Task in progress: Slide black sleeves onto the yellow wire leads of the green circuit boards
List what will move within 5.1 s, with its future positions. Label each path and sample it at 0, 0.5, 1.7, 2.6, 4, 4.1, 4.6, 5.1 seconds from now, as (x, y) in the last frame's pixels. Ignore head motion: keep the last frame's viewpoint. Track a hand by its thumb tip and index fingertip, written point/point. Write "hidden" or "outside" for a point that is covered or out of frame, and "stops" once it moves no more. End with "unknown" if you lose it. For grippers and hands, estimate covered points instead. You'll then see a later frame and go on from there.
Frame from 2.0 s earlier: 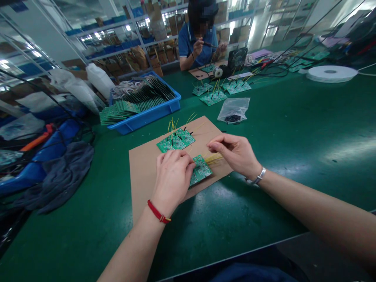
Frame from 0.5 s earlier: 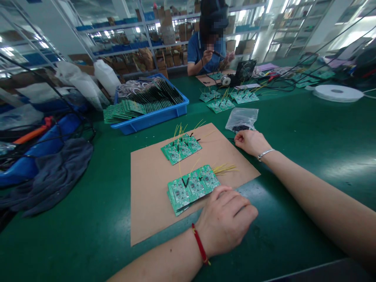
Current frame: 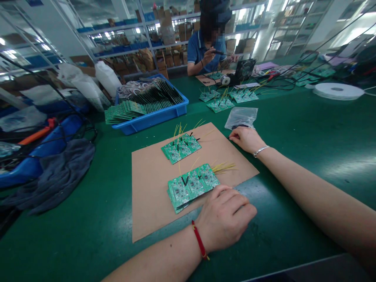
green circuit board panel with yellow leads: (193, 186) (193, 186) (193, 186) (193, 186) (193, 186) (193, 186) (196, 183) (191, 178)
pair of short black sleeves: hidden hidden (232, 151) (231, 156) (210, 168) (209, 168) (215, 169) (211, 161)
left hand: (247, 214)/(253, 214) (225, 175)/(227, 175) (230, 161)/(229, 167) (233, 162)/(231, 166) (217, 149)/(218, 142) (203, 145)/(202, 139) (192, 199)/(185, 173) (190, 187)/(185, 169)
right hand: (232, 137)/(231, 139) (236, 135)/(233, 134) (241, 147)/(238, 151) (239, 151)/(238, 157) (214, 170)/(213, 171) (212, 171)/(211, 171) (220, 163)/(216, 166) (238, 140)/(233, 137)

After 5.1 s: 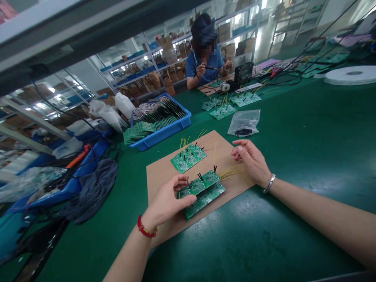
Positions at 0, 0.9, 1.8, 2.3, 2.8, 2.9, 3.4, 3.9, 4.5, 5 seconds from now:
clear plastic bag: (244, 122) (244, 122) (244, 124) (248, 124) (246, 121) (244, 120) (251, 112) (267, 119) (287, 127) (287, 127)
green circuit board panel with yellow leads: (198, 186) (195, 162) stops
pile of black sleeves: (244, 132) (244, 132) (244, 131) (239, 144) (235, 149) stops
pair of short black sleeves: (215, 169) (209, 153) stops
left hand: (195, 196)/(191, 179) (195, 180)/(194, 178) (200, 187)/(202, 191) stops
right hand: (238, 146)/(234, 143) (237, 147)/(233, 145) (249, 117)/(255, 116) (257, 122)/(258, 124) (256, 118)/(257, 117) (257, 117)/(256, 116) (265, 111)/(266, 109) unknown

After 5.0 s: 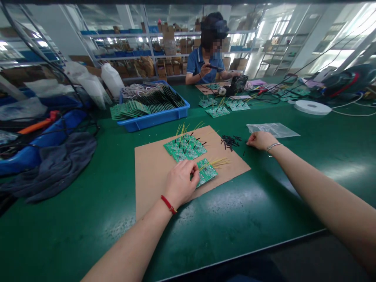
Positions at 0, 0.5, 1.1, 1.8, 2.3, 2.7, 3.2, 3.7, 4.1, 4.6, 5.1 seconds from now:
pair of short black sleeves: hidden (244, 131) (214, 149) (215, 151) (214, 152) (213, 154) (211, 156) (210, 157) (214, 153) (210, 157) (210, 157)
left hand: (197, 171)/(198, 174) (195, 170)/(195, 173) (197, 168)/(197, 171) (200, 170)/(199, 172) (196, 167)/(197, 172) (202, 164)/(201, 168) (203, 162)/(201, 168) (203, 162)/(201, 168) (203, 164)/(202, 167) stops
right hand: (248, 144)/(250, 144) (245, 136)/(240, 135) (214, 147)/(211, 148) (215, 150)/(213, 151) (215, 150)/(213, 152) (214, 152)/(212, 151) (213, 154)/(211, 154) (212, 156)/(209, 155) (217, 151)/(208, 150) (210, 156)/(212, 155) (211, 155)/(209, 155)

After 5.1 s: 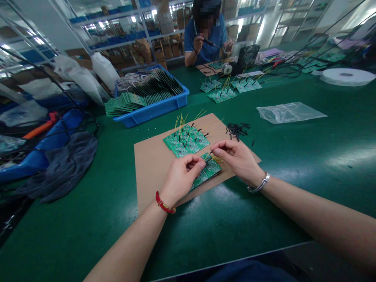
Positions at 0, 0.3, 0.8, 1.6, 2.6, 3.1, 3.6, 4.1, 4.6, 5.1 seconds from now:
pair of short black sleeves: (211, 152) (212, 151) (208, 159) (194, 160) hidden hidden hidden hidden hidden hidden
left hand: (205, 163)/(205, 166) (205, 163)/(205, 166) (206, 164)/(206, 165) (202, 166)/(202, 161) (184, 163)/(191, 157) (217, 170)/(219, 158) (213, 165)/(218, 166) stops
right hand: (212, 150)/(211, 150) (213, 150)/(211, 149) (213, 155)/(204, 154) (198, 158)/(195, 159) (215, 158)/(213, 158) (214, 153)/(212, 154) (254, 141)/(249, 142) (260, 132)/(255, 133) (261, 141)/(261, 144) (246, 131)/(245, 132)

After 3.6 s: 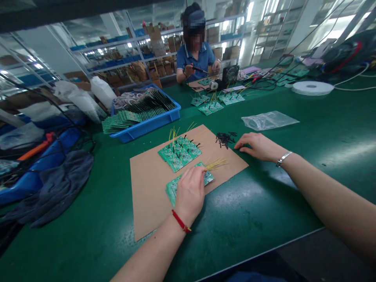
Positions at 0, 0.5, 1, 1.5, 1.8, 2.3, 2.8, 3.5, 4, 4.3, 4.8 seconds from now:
pair of short black sleeves: hidden hidden hidden hidden hidden (232, 138) (230, 131) (212, 158) stops
right hand: (240, 148)/(236, 149) (245, 140)/(241, 141) (247, 148)/(247, 150) (233, 140)/(232, 140) (234, 140)/(232, 136) (236, 142)/(235, 144) (229, 135)/(226, 132) (213, 155)/(213, 157) stops

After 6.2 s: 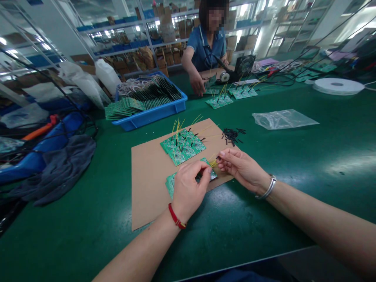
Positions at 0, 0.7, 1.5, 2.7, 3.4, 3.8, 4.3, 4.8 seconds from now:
pair of short black sleeves: (218, 158) (217, 158) (204, 159) hidden (198, 171) (198, 171) hidden hidden
pair of short black sleeves: hidden hidden hidden hidden (243, 132) (248, 123) (232, 140) (241, 138)
left hand: (210, 168)/(212, 173) (208, 168)/(211, 172) (206, 165)/(208, 166) (200, 171)/(204, 162) (231, 200)/(239, 198) (236, 199)/(239, 196) (212, 160)/(213, 164) (212, 158)/(214, 162)
right hand: (219, 153)/(220, 158) (218, 154)/(220, 159) (207, 160)/(201, 158) (250, 125)/(246, 124) (244, 132)/(245, 134) (248, 125)/(245, 124) (232, 145)/(229, 146) (245, 137)/(241, 138)

